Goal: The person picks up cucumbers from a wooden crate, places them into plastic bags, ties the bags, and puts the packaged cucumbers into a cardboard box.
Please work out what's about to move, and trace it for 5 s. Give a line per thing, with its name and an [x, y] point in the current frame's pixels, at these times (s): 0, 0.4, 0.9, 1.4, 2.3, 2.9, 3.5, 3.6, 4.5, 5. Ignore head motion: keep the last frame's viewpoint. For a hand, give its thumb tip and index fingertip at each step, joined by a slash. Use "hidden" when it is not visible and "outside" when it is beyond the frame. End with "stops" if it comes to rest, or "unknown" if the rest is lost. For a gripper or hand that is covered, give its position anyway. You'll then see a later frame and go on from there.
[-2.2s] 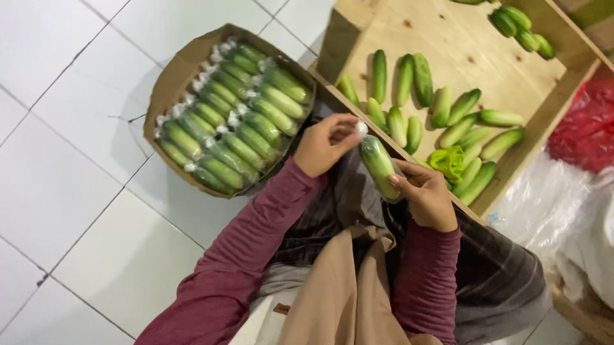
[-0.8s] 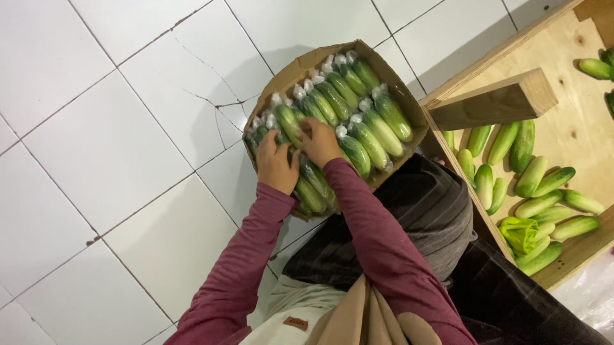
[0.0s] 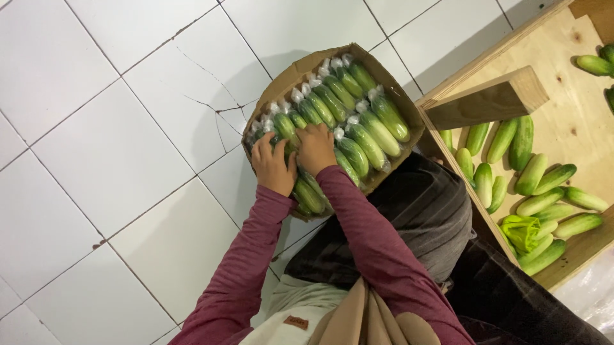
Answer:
lime green cloth: [520, 232] [520, 232] [520, 232] [520, 232] [516, 237] [511, 257] [511, 255] [512, 255] [524, 259] [536, 260]
small green cucumber: hidden hidden hidden [506, 203] [506, 203] [506, 203] [506, 203] [506, 203] [550, 219] [487, 232]
left hand: [291, 151]/[285, 142] [301, 159]/[298, 150] [419, 180]/[417, 168] [521, 256]/[531, 245] [492, 233]/[490, 231] [513, 189]/[519, 187] [468, 163]/[460, 139] [471, 173]/[463, 149] [543, 222]/[543, 208] [498, 212]/[496, 213]
right hand: [300, 146]/[297, 132] [308, 158]/[303, 135] [459, 204]/[467, 189] [525, 276]/[531, 270] [509, 259]/[521, 252] [523, 258]/[527, 252] [529, 257]/[531, 250] [529, 258]/[532, 251] [546, 263]/[553, 258] [544, 260]/[560, 248]

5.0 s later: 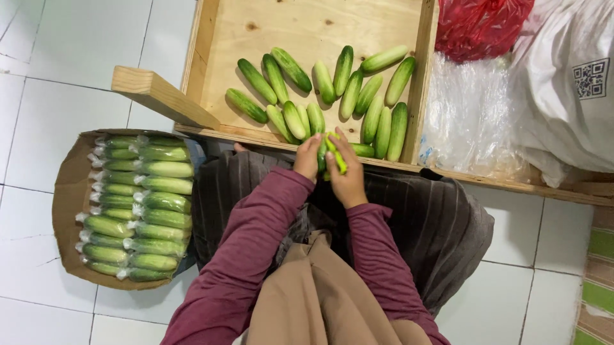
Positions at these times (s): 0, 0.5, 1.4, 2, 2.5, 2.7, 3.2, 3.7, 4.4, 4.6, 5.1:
lime green cloth: [336, 155] [346, 157] [334, 157] [356, 150] [350, 153] [359, 149] [342, 156] [323, 159] [328, 163] [335, 159] [336, 157]
small green cucumber: [323, 156] [335, 167] [329, 160] [338, 165] [340, 163] [344, 163] [337, 163] [334, 164] [330, 166] [329, 167] [334, 170]
left hand: [319, 133]/[325, 134] [336, 146]/[338, 150] [323, 135]/[336, 136] [344, 144]/[346, 149] [339, 149]/[345, 152] [343, 147]/[349, 150] [335, 146]/[342, 147] [313, 131]/[322, 125] [328, 143]/[333, 141] [331, 142]/[338, 143] [332, 147]/[339, 144]
right hand: [327, 154]/[327, 135] [342, 152]/[342, 135] [329, 152]/[328, 134] [347, 145]/[351, 129] [345, 147]/[345, 132] [356, 145]/[357, 133] [338, 151]/[339, 136] [317, 165]/[321, 143] [322, 162]/[323, 145] [332, 158]/[330, 141] [332, 156]/[332, 140]

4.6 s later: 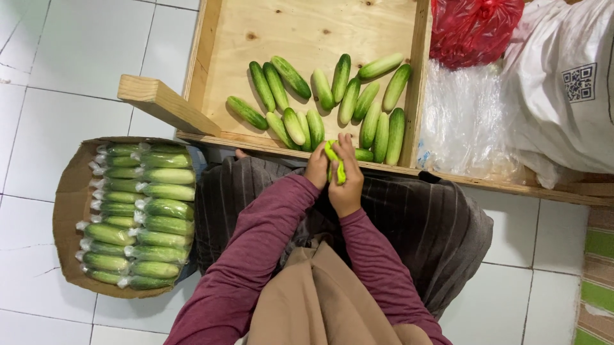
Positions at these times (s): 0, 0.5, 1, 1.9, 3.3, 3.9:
lime green cloth: [336, 161] [337, 159] [354, 157] [356, 156] [339, 162] [357, 162]
small green cucumber: [329, 170] [334, 173] [338, 176] [340, 174] [336, 151] [343, 172]
left hand: [331, 146]/[338, 146] [332, 151]/[338, 148] [343, 154]/[348, 158] [344, 151]/[350, 164] [326, 137]/[333, 136] [349, 149]/[351, 149]
right hand: [333, 160]/[331, 143] [333, 158]/[333, 143] [349, 153]/[349, 141] [353, 152]/[351, 142] [331, 164]/[344, 154] [364, 148]/[367, 144]

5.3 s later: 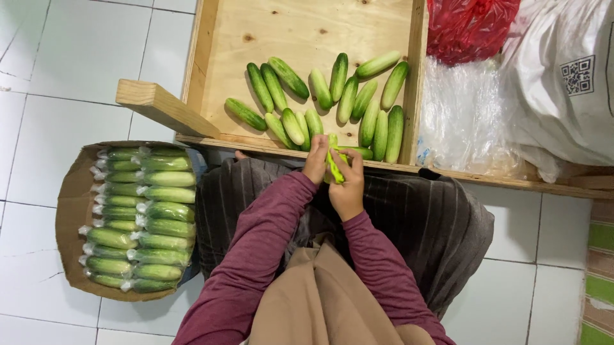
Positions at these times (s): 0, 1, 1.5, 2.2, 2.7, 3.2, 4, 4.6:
lime green cloth: [335, 163] [371, 148] stops
small green cucumber: [330, 156] [376, 168] [430, 195] [460, 172] [459, 171] [454, 172] [449, 175] [401, 194]
clear plastic bag: hidden hidden hidden hidden hidden hidden [405, 165] [363, 176]
left hand: [322, 138]/[328, 139] [370, 156]/[372, 154] [447, 140]/[450, 137] [464, 153]/[468, 141] [474, 156]/[480, 141] [456, 135]/[438, 116] [396, 191]/[391, 182] [356, 169]/[366, 152]
right hand: [328, 165]/[332, 148] [366, 183]/[390, 153] [427, 196]/[429, 181] [453, 173]/[462, 155] [452, 173]/[461, 155] [447, 174]/[455, 156] [427, 168]/[431, 166] [373, 191]/[381, 192]

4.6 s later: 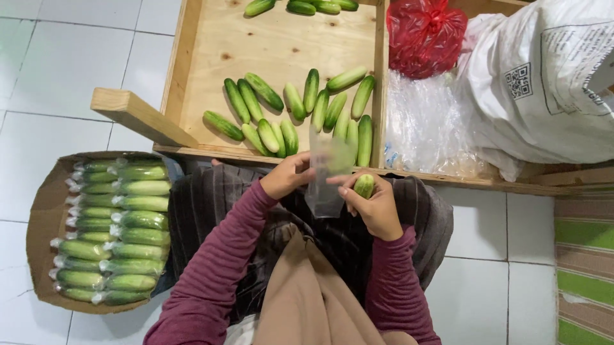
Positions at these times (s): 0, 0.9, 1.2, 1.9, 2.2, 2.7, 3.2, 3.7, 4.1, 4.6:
small green cucumber: [363, 189] [377, 177] [346, 175] [309, 174] [303, 185] [308, 177] [293, 176] [298, 190] [305, 201] [290, 176]
clear plastic bag: [328, 174] [329, 179] [326, 180] [313, 183] [311, 186] [327, 150] [296, 139] [311, 152] [329, 176] [291, 142]
left hand: [322, 168]/[333, 154] [322, 189]/[310, 173] [330, 189]/[323, 177] [320, 185]/[317, 169] [314, 182]/[315, 174] [320, 182]/[316, 169] [298, 164]/[290, 155] [310, 183]/[307, 172] [318, 198]/[321, 191] [297, 163]/[298, 163]
right hand: [337, 187]/[344, 188] [372, 186]/[389, 172] [350, 181]/[352, 165] [322, 183]/[330, 168] [316, 178]/[316, 179] [343, 162]/[347, 135] [321, 179]/[322, 172] [315, 170]/[313, 165] [336, 144]/[335, 144] [329, 157]/[315, 158]

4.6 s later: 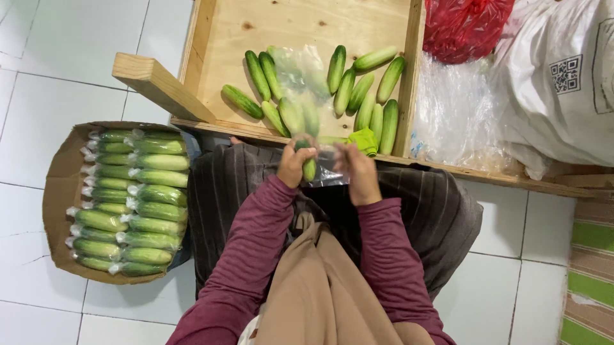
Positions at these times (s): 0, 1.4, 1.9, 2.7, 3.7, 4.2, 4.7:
small green cucumber: [307, 161] [307, 161] [310, 156] [308, 196] [321, 188] [329, 183] [325, 149]
clear plastic bag: [311, 125] [308, 120] [302, 118] [321, 158] [340, 161] [332, 164] [318, 145]
left hand: [316, 148]/[316, 147] [302, 150]/[311, 153] [318, 146]/[313, 139] [304, 143]/[326, 143] [334, 172]/[335, 166] [330, 162]/[331, 152] [310, 138]/[304, 133]
right hand: [351, 144]/[335, 144] [307, 166]/[308, 149] [312, 166]/[318, 145] [324, 164]/[336, 145] [383, 143]/[377, 147] [374, 144]/[381, 136] [306, 164]/[310, 163]

